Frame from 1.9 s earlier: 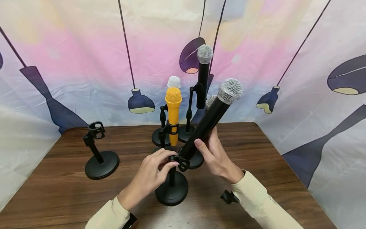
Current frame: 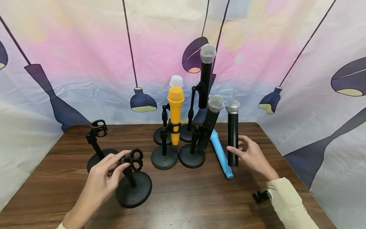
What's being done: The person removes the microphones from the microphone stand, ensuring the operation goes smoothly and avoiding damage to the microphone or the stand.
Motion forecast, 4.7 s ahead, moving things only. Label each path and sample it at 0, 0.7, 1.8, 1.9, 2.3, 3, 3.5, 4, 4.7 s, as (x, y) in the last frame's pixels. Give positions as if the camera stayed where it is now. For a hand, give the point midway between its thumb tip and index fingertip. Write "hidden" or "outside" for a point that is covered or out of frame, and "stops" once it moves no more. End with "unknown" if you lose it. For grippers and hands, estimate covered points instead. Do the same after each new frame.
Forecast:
black microphone with silver head: (233, 133) (231, 146) (230, 152) (230, 152) (229, 153) (228, 149) stops
black microphone stand with ring clip: (132, 179) (111, 183) (95, 177) (94, 175) stops
left hand: (124, 159) (99, 161) (79, 154) (79, 152) (77, 149) (118, 141) (156, 136) (164, 128) (162, 131)
right hand: (227, 143) (227, 150) (228, 156) (228, 156) (228, 156) (229, 148) (221, 150) (205, 157) (185, 153)

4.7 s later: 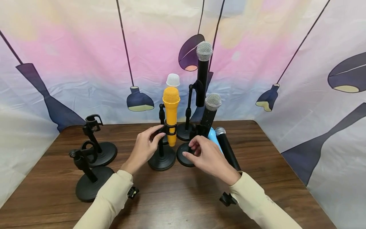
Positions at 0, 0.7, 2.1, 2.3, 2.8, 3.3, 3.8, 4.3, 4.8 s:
yellow microphone: (172, 115) (170, 122) (170, 129) (169, 129) (170, 127) (170, 126) (170, 124) (170, 121) (170, 119)
black microphone stand with bracket clip: (161, 149) (159, 156) (157, 166) stops
left hand: (160, 130) (157, 138) (157, 148) stops
right hand: (183, 152) (166, 130) (161, 135) (161, 137) (160, 135) stops

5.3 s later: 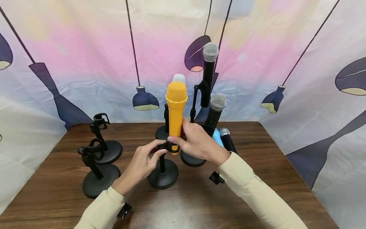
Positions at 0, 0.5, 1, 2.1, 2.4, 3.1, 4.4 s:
yellow microphone: (176, 116) (179, 111) (193, 102) (234, 105) (241, 109) (246, 123) (243, 150)
black microphone stand with bracket clip: (162, 165) (162, 166) (163, 165) (155, 156) (148, 150) (140, 141) (138, 136)
left hand: (163, 147) (163, 147) (163, 147) (151, 138) (144, 131) (134, 121) (129, 115)
right hand: (167, 134) (169, 129) (176, 116) (218, 122) (229, 125) (241, 135) (241, 155)

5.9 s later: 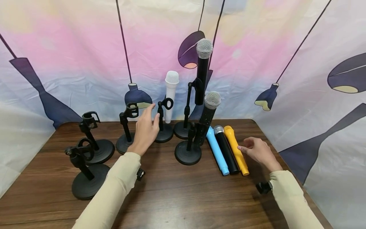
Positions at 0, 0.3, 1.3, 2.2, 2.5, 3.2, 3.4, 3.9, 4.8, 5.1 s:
white microphone: (170, 95) (170, 95) (169, 98) (168, 110) (166, 116) (167, 130) (167, 133) (169, 137) (169, 133) (171, 131)
black microphone stand with ring clip: (161, 123) (161, 123) (160, 127) (157, 140) (156, 147) (154, 163) (155, 166) (155, 170) stops
left hand: (152, 108) (154, 109) (155, 111) (153, 128) (152, 137) (150, 153) (151, 156) (152, 159) (157, 147) (157, 147)
right hand: (236, 145) (233, 143) (226, 142) (223, 133) (220, 127) (187, 131) (172, 134) (160, 140) (161, 133) (161, 133)

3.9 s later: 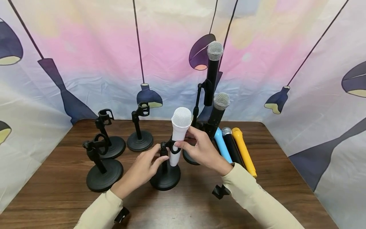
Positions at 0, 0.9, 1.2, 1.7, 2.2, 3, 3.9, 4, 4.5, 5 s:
white microphone: (178, 135) (179, 132) (180, 129) (181, 126) (181, 123) (184, 118) (188, 111) (188, 111) (200, 103) (212, 102)
left hand: (162, 156) (166, 144) (166, 144) (166, 144) (166, 144) (167, 144) (167, 144) (167, 144) (166, 144) (160, 142)
right hand: (170, 138) (171, 132) (171, 131) (172, 131) (172, 128) (173, 129) (178, 123) (178, 123) (187, 112) (200, 110)

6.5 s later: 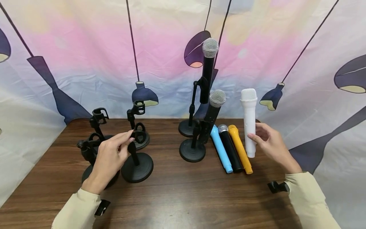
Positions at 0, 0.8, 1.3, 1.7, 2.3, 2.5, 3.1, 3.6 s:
white microphone: (249, 122) (250, 143) (251, 148) (252, 150) (251, 149) (251, 154) stops
black microphone with gray mesh head: (210, 117) (210, 117) (210, 117) (210, 117) (210, 117) (210, 117) (210, 117) (203, 123)
short black microphone stand: (194, 141) (194, 141) (194, 141) (194, 141) (194, 141) (195, 141) (194, 142) (188, 148)
left hand: (128, 135) (126, 134) (128, 127) (167, 124) (194, 121) (196, 124) (195, 132) (188, 138)
right hand: (246, 130) (248, 147) (247, 151) (247, 151) (249, 149) (250, 144) (239, 130) (217, 125)

